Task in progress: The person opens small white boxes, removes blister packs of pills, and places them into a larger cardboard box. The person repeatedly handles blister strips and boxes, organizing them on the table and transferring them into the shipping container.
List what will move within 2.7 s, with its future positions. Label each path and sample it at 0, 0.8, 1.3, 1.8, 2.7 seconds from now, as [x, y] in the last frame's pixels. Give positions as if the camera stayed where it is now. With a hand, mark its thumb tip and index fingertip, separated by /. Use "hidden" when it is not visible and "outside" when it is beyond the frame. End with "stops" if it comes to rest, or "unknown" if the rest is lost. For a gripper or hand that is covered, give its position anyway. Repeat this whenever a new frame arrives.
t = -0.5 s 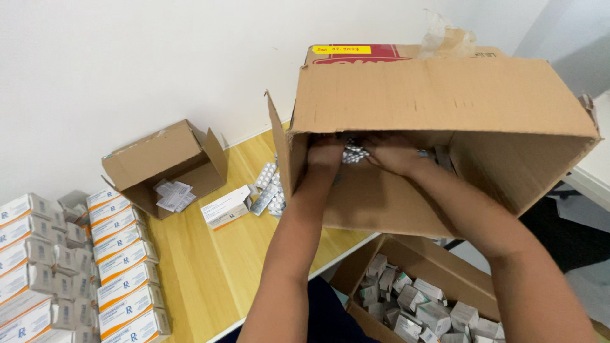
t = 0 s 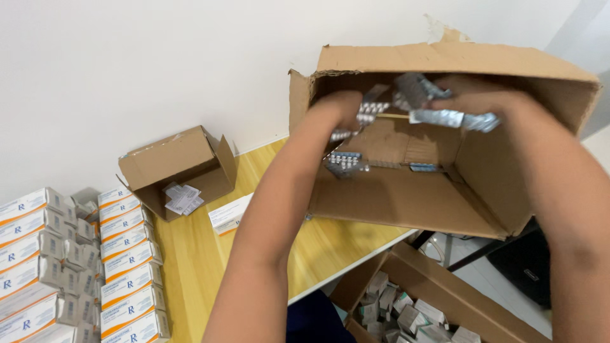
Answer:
large brown cardboard box with red print: [438, 143] [422, 125] [442, 110] [449, 114] [437, 107]
bunch of silver blister packs with white pills: [360, 114] [350, 67] [358, 73] [292, 134] [278, 176]
bunch of silver-blue blister packs: [443, 105] [459, 87] [497, 73] [441, 54] [311, 165]
left hand: [355, 131]/[354, 114] [351, 79]/[345, 59] [362, 83]/[352, 67] [294, 145]/[288, 135] [291, 184]/[288, 166]
right hand: [427, 109]/[430, 88] [452, 84]/[460, 64] [483, 76]/[500, 66] [441, 59]/[450, 51] [324, 176]/[316, 157]

